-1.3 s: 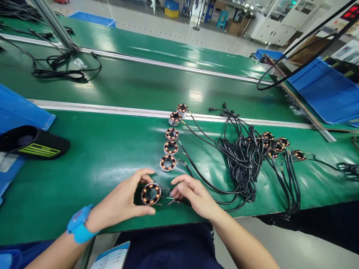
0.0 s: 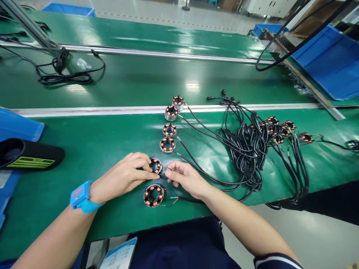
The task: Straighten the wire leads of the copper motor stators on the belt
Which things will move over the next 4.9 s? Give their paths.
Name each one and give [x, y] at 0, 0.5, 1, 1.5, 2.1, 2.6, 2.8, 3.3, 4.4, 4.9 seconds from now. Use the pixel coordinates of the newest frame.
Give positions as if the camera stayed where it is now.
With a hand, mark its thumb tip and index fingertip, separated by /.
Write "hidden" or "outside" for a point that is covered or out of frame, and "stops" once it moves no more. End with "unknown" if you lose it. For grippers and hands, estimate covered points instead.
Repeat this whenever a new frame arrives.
copper motor stator: [155, 167] [148, 174] stops
copper motor stator: [168, 145] [168, 145] [168, 145] [163, 153] [159, 158] stops
copper motor stator: [169, 132] [169, 132] [169, 132] [169, 132] [172, 131] [169, 132] [168, 135] [161, 142] stops
copper motor stator: [171, 113] [171, 113] [171, 113] [171, 113] [171, 113] [171, 113] [171, 113] [171, 112] [163, 132] [163, 132]
left hand: [150, 174]/[159, 178] [151, 170]/[158, 165] [164, 155]/[168, 153] [157, 158]/[165, 165] [172, 141]/[173, 138] [168, 138]/[170, 143] [168, 142]/[170, 145] [171, 119]/[172, 115] [170, 116]/[170, 116] [175, 112]/[179, 116]
right hand: [163, 172]/[167, 174] [182, 166]/[180, 160] [175, 153]/[172, 156] [176, 153]/[178, 157] [186, 133]/[185, 134] [179, 135]/[178, 138] [179, 135]/[181, 140] [186, 115]/[183, 115] [190, 115]/[189, 116] [184, 111]/[182, 115]

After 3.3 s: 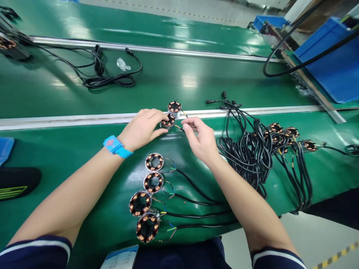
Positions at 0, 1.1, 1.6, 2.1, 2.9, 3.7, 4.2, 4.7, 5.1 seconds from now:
copper motor stator: [167, 121] [158, 146] [158, 146] [158, 146] [158, 146] [158, 146] [158, 146] hidden hidden
copper motor stator: [174, 109] [174, 109] [174, 115] [167, 131] [164, 130] [164, 130] [164, 130] [200, 144] [208, 148]
large bundle of black cables: [250, 157] [250, 157] [250, 157] [250, 157] [231, 154] [323, 194] [312, 246] [272, 260] [225, 213]
left hand: [167, 131]/[168, 125] [166, 129]/[166, 128] [172, 121]/[176, 124] [167, 139]/[173, 139] [151, 150]/[157, 129] [178, 218]/[173, 181] [175, 209]/[188, 167] [207, 170]/[210, 157] [214, 176]/[216, 161]
right hand: [184, 128]/[181, 127] [189, 128]/[188, 128] [182, 120]/[180, 124] [182, 129]/[182, 132] [222, 117]/[234, 111] outside outside outside [214, 212]/[246, 214]

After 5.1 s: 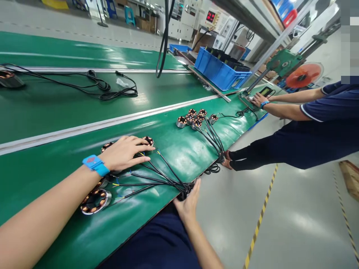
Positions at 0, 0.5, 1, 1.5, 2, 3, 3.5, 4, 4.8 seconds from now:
copper motor stator: hidden hidden [190, 130] [190, 133] [197, 134] hidden hidden hidden hidden
copper motor stator: [148, 142] [166, 135] [183, 118] [183, 118] hidden hidden hidden hidden hidden
large bundle of black cables: [185, 191] [223, 210] [194, 177] [192, 181] [202, 183] [220, 154] hidden hidden hidden
copper motor stator: [8, 78] [8, 78] [8, 78] [8, 78] [8, 78] [8, 78] [8, 78] [92, 80] hidden
copper motor stator: outside outside outside outside outside outside outside [80, 60] hidden
coiled black cables: [114, 90] [114, 90] [114, 90] [114, 90] [114, 90] [114, 90] [114, 90] [114, 90] [136, 90]
left hand: [150, 158]/[155, 148] [169, 150]/[172, 143] [173, 142]/[179, 120] [167, 167]/[174, 146] [183, 153]/[196, 138] [197, 135]/[206, 123] [108, 83]/[96, 74] [98, 82]/[92, 79] unknown
right hand: [174, 193]/[195, 180] [221, 217]/[215, 216] [205, 184]/[211, 166] [170, 196]/[198, 180] [207, 171]/[215, 162] [221, 150]/[226, 138] unknown

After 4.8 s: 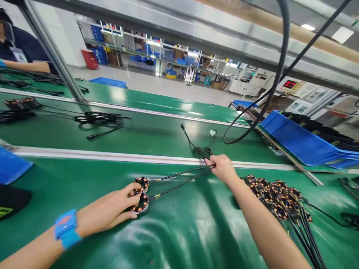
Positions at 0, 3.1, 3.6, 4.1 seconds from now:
coiled black cables: [206, 157] [198, 184] stops
pair of copper motor stators: [22, 104] [74, 104] [58, 105] [34, 106]
coiled black cables: [100, 120] [125, 104] [89, 68] [129, 112]
right hand: [206, 160]/[213, 168] [181, 217]/[180, 218] unknown

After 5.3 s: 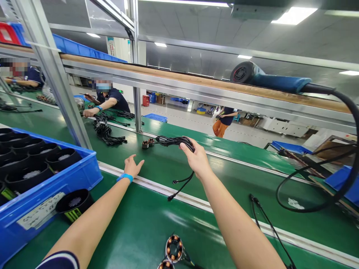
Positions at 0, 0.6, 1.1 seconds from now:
pair of copper motor stators: [148, 143] [163, 160] [167, 168]
coiled black cables: [178, 142] [230, 156] [263, 186]
left hand: [143, 160]/[136, 155] [160, 165]/[164, 154] [167, 175]/[168, 166]
right hand: [181, 143]/[181, 139] [243, 163]/[238, 151] [276, 198]/[269, 189]

